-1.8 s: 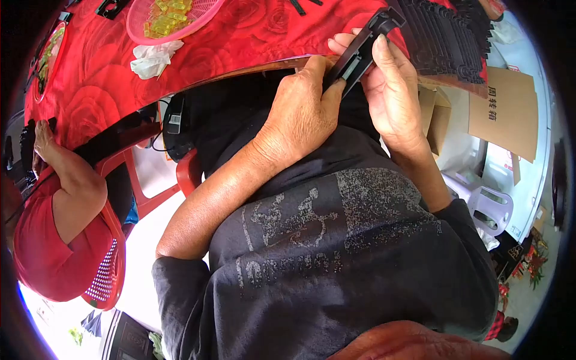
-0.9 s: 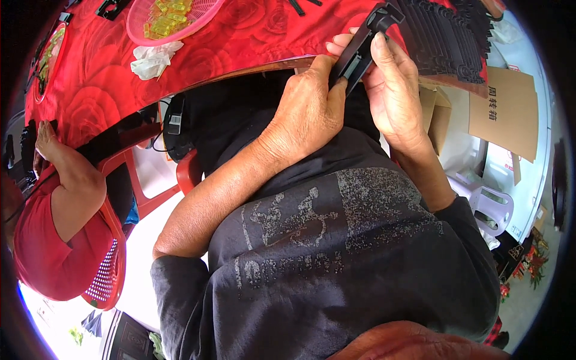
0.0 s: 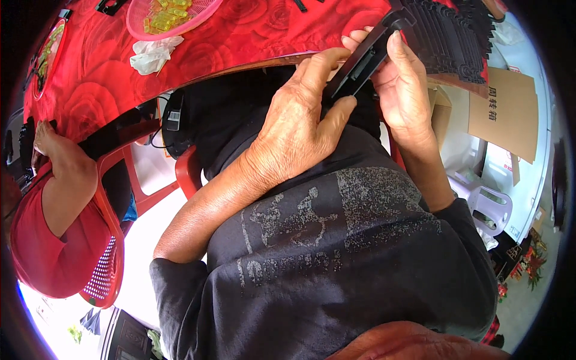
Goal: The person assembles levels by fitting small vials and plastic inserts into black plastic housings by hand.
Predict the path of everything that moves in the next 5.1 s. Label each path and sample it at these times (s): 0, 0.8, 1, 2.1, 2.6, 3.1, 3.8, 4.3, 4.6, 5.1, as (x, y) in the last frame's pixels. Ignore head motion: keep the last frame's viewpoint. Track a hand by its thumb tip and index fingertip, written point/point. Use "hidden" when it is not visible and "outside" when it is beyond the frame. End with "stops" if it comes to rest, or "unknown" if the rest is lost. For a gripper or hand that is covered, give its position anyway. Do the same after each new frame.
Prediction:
black plastic level housing: (360, 65) (371, 57) (372, 56) (366, 52) (364, 52) (363, 47) (364, 42) (363, 41) (365, 44) (366, 39)
left hand: (346, 103)/(343, 57) (349, 113)/(368, 72) (354, 115)/(368, 75) (354, 71)/(348, 53) (354, 69)/(344, 59) (356, 68)/(345, 59) (353, 56)/(346, 57) (358, 49)/(349, 52) (361, 53)/(348, 58) (363, 52)/(351, 43)
right hand: (400, 35)/(364, 28) (407, 31)/(372, 24) (407, 31)/(371, 25) (399, 24)/(364, 20) (398, 24)/(359, 17) (398, 21)/(359, 13) (396, 18)/(357, 10) (398, 18)/(357, 8) (399, 24)/(355, 12) (401, 22)/(357, 10)

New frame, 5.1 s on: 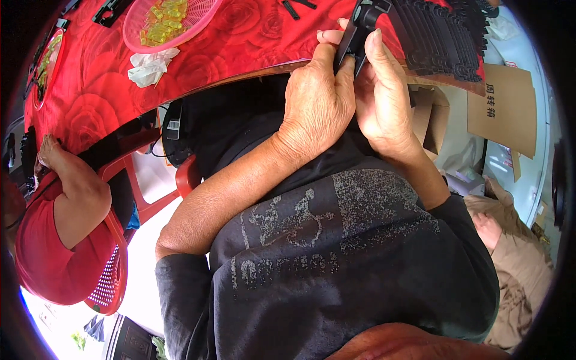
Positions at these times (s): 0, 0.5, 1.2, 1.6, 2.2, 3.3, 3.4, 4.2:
black plastic level housing: (351, 52) (353, 54) (354, 59) (356, 59) (361, 60) (361, 55) (361, 55) (360, 47)
left hand: (349, 66)/(337, 56) (353, 65)/(342, 61) (344, 81)/(337, 60) (342, 82)/(341, 60) (343, 84)/(344, 66) (346, 77)/(342, 66) (346, 77)/(343, 66) (353, 70)/(336, 59)

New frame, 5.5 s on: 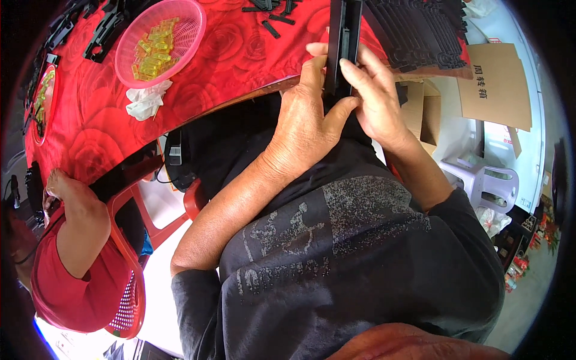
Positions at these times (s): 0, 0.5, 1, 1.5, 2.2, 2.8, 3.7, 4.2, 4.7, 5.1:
black plastic level housing: (343, 45) (357, 40) (336, 26) (320, 57) (327, 48) (322, 57) (312, 72) (325, 70) (370, 72) (359, 86)
left hand: (351, 103)/(326, 60) (331, 60)/(319, 38) (349, 38)/(301, 4) (305, 52)/(305, 38) (308, 44)/(305, 39) (308, 56)/(299, 55) (304, 76)/(292, 76) (320, 74)/(309, 79) (354, 82)/(350, 67) (344, 103)/(356, 66)
right hand: (347, 58)/(325, 42) (360, 52)/(343, 45) (347, 46)/(338, 29) (337, 58)/(325, 34) (350, 47)/(341, 40) (346, 55)/(336, 46) (328, 70)/(316, 61) (372, 38)/(356, 19) (402, 29)/(377, 15) (380, 28)/(354, 18)

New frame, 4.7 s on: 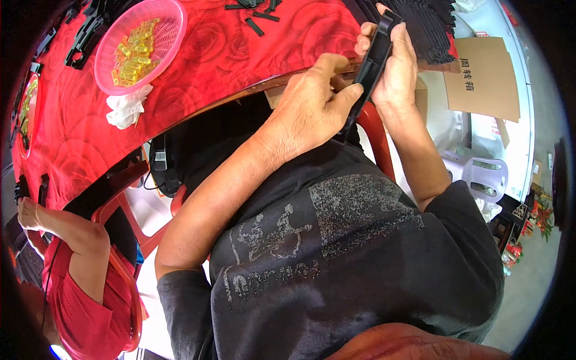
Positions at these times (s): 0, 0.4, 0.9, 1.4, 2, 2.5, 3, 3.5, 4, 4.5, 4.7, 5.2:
black plastic level housing: (369, 74) (357, 90) (353, 94) (356, 90) (372, 80) (376, 78) (383, 81) (378, 85) (369, 71) (362, 70) (359, 73) (357, 81)
left hand: (353, 86)/(347, 68) (341, 109)/(355, 67) (337, 106)/(342, 84) (345, 103)/(352, 81) (363, 88)/(365, 71) (364, 73)/(374, 46) (361, 48)/(375, 13) (382, 55)/(378, 24) (368, 40)/outside (351, 85)/(361, 58) (344, 93)/(356, 69) (348, 98)/(357, 79)
right hand: (405, 27)/(377, 10) (382, 25)/(353, 13) (368, 27)/(344, 19) (376, 28)/(352, 21) (389, 21)/(365, 13) (395, 18)/(369, 8) (388, 22)/(362, 17) (398, 28)/(367, 21) (371, 81)/(353, 62) (369, 78)/(357, 67) (364, 86)/(354, 72) (364, 95)/(352, 74)

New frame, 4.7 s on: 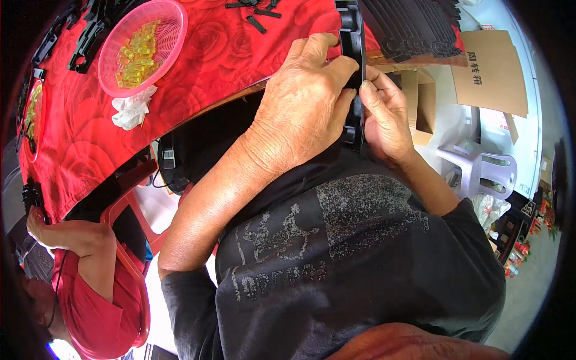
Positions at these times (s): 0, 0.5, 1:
black plastic level housing: (356, 70) (354, 78) (347, 83)
left hand: (341, 91)/(351, 66) (344, 96)/(352, 76) (334, 98)/(339, 70)
right hand: (362, 83)/(351, 69) (361, 92)/(349, 71) (354, 99)/(343, 79)

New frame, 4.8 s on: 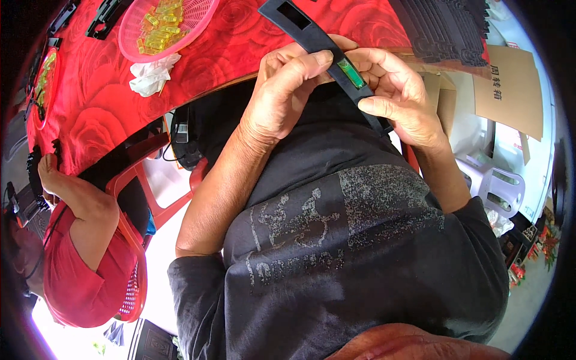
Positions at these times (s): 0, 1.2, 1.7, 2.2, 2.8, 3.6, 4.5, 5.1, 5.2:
black plastic level housing: (340, 67) (370, 108) (375, 95) (394, 86) (398, 72) (385, 81) (348, 99) (337, 111) (334, 111)
left hand: (322, 56)/(345, 49) (351, 218)/(382, 88) (330, 158)/(365, 106) (350, 143)/(376, 98) (355, 135)/(394, 77) (359, 144)/(375, 99) (335, 160)/(336, 119) (325, 162)/(328, 132) (322, 162)/(326, 133)
right hand: (361, 105)/(343, 57) (389, 88)/(387, 65) (393, 79)/(404, 75) (451, 81)/(469, 43) (456, 26)/(423, 5) (435, 21)/(406, 10) (379, 32)/(357, 31) (370, 39)/(348, 37) (366, 40)/(345, 38)

